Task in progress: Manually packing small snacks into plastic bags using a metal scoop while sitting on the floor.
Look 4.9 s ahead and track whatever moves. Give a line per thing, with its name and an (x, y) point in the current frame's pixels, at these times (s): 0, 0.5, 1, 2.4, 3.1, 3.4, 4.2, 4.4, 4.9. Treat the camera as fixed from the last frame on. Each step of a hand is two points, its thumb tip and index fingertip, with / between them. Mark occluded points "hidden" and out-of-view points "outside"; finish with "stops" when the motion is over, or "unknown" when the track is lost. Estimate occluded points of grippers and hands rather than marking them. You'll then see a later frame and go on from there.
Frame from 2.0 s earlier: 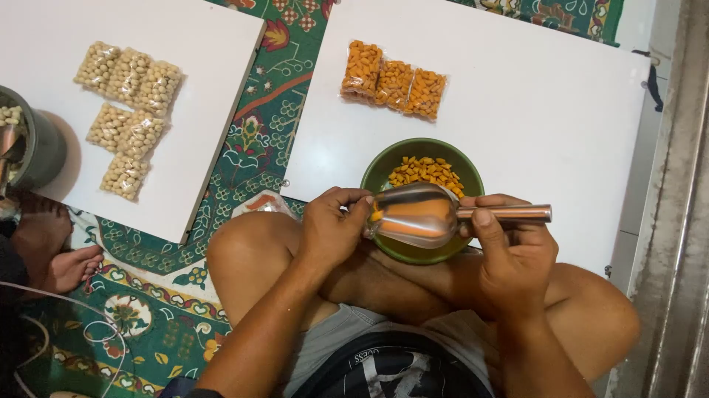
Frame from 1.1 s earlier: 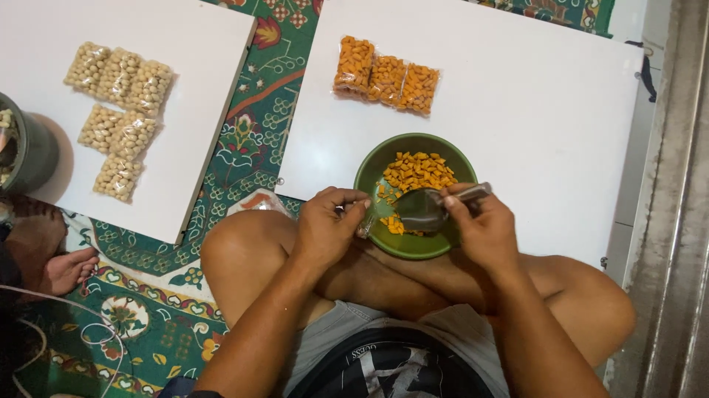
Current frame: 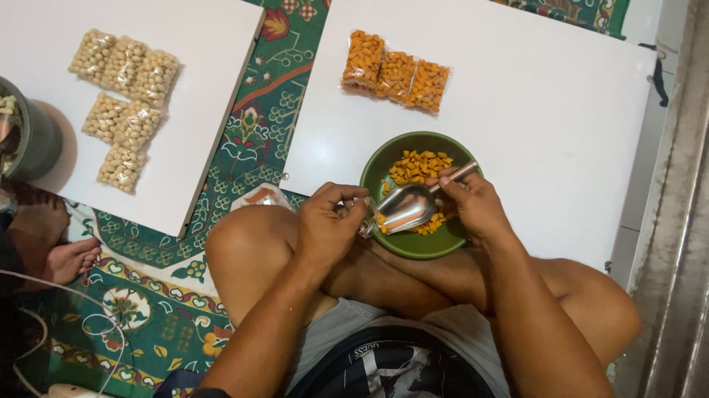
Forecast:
metal scoop: (415, 205) (430, 201) (438, 213) (420, 200) (416, 199) (417, 199) (432, 200) (448, 202) (437, 215)
right hand: (443, 179)/(442, 172) (474, 176)/(470, 173) (496, 203)/(497, 191) (451, 191)/(455, 186) (448, 188)/(451, 184) (452, 188)/(456, 185) (479, 189)/(481, 185) (504, 191)/(505, 185) (489, 208)/(494, 199)

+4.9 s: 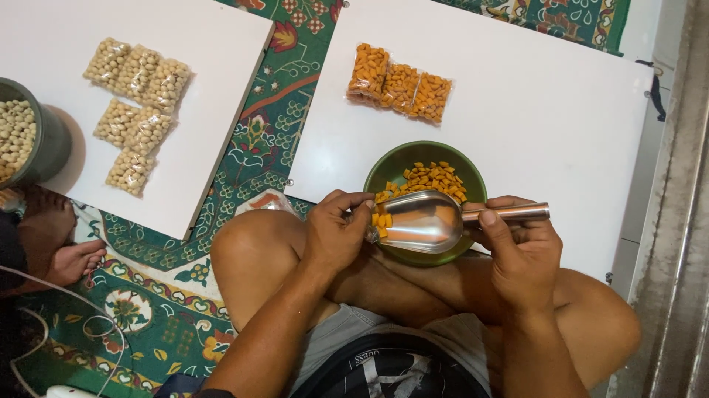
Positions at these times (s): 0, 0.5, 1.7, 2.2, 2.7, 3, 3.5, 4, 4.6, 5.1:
metal scoop: (439, 220) (441, 217) (423, 203) (443, 218) (444, 201) (422, 200) (414, 202) (416, 202) (437, 215) (436, 218)
right hand: (489, 213)/(494, 205) (500, 209)/(503, 202) (462, 192)/(466, 190) (498, 212)/(503, 203) (478, 198)/(493, 194) (450, 195)/(456, 191) (442, 193)/(447, 188) (459, 189)/(460, 189) (491, 212)/(499, 200) (485, 218)/(496, 208)

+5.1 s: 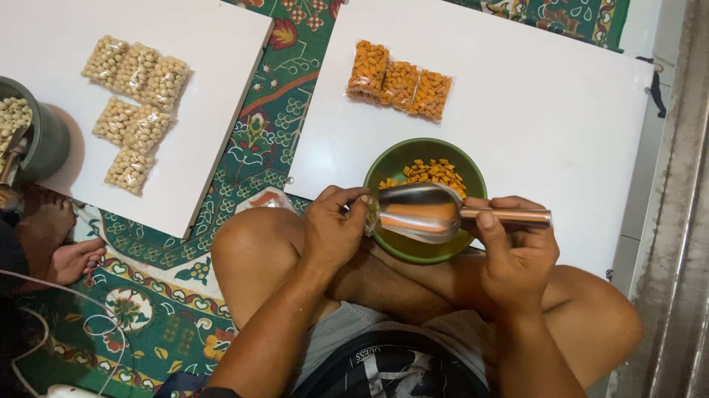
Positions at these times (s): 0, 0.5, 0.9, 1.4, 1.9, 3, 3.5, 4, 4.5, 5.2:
metal scoop: (436, 213) (421, 208) (409, 206) (415, 206) (418, 202) (443, 205) (419, 189) (416, 195) (420, 204) (443, 204)
right hand: (486, 214)/(497, 204) (444, 202)/(452, 193) (423, 204)/(429, 195) (451, 192)/(456, 189) (462, 188)/(464, 186) (489, 205)/(508, 198) (442, 183)/(451, 177) (451, 186)/(460, 184) (458, 193)/(465, 192) (501, 197)/(507, 195)

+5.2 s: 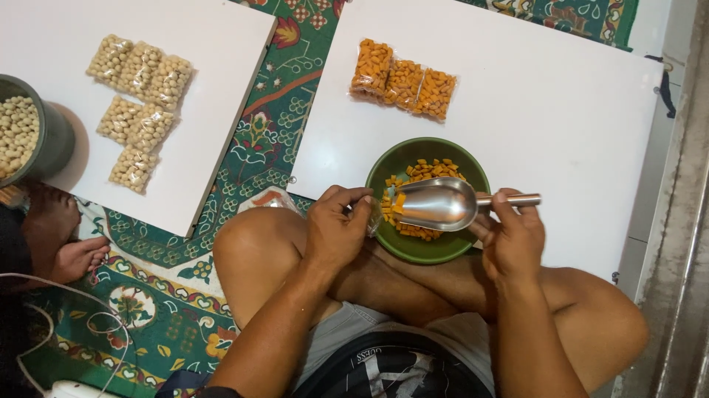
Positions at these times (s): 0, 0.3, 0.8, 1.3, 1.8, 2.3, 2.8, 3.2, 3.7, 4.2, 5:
metal scoop: (446, 203) (441, 219) (432, 202) (416, 197) (418, 193) (416, 200) (445, 209) (434, 220) (424, 190) (419, 191) (421, 202)
right hand: (505, 197)/(512, 195) (493, 220)/(512, 209) (463, 197)/(479, 190) (437, 190)/(448, 182) (448, 185)/(460, 179) (456, 191)/(462, 190) (502, 203)/(511, 199) (481, 223)/(505, 216) (445, 186)/(459, 180) (447, 184)/(460, 185) (461, 198)/(474, 197)

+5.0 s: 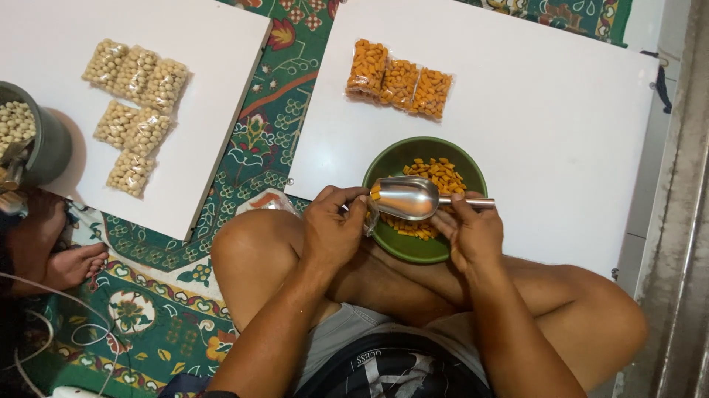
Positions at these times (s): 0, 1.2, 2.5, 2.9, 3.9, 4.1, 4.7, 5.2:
metal scoop: (419, 199) (423, 199) (413, 204) (416, 196) (432, 220) (453, 207) (418, 205) (415, 197)
right hand: (458, 194)/(471, 193) (446, 196)/(466, 187) (451, 195)/(466, 194) (455, 187)/(468, 185) (482, 226)/(516, 221) (499, 208)/(531, 205) (451, 193)/(463, 184) (451, 184)/(463, 179)

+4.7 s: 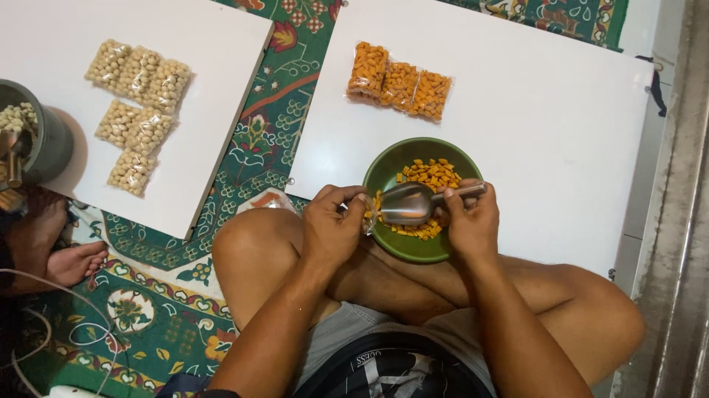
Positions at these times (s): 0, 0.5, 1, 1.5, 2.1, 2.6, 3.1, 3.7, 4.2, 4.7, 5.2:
metal scoop: (417, 203) (414, 196) (415, 206) (415, 201) (433, 213) (446, 216) (478, 205) (461, 210) (467, 208) stops
small clear plastic bag: (369, 217) (369, 216) (369, 215) (369, 216) (367, 216) (368, 215) (367, 216) (366, 216) (358, 222) (388, 257) (424, 327)
left hand: (359, 199)/(363, 192) (360, 200)/(365, 193) (359, 199)/(366, 192) (360, 200)/(365, 193) (358, 198)/(363, 191) (360, 198)/(363, 193) (359, 201)/(363, 195) (357, 200)/(362, 194) (351, 203)/(356, 197) (372, 238)/(382, 228) (380, 337)/(390, 261)
right hand: (449, 191)/(461, 183) (449, 182)/(462, 178) (453, 191)/(464, 188) (461, 185)/(470, 182) (493, 204)/(513, 192) (486, 207)/(507, 203) (482, 202)/(498, 197) (485, 195)/(498, 188) (499, 192)/(534, 185) (391, 279)/(409, 249) (438, 341)/(434, 328)

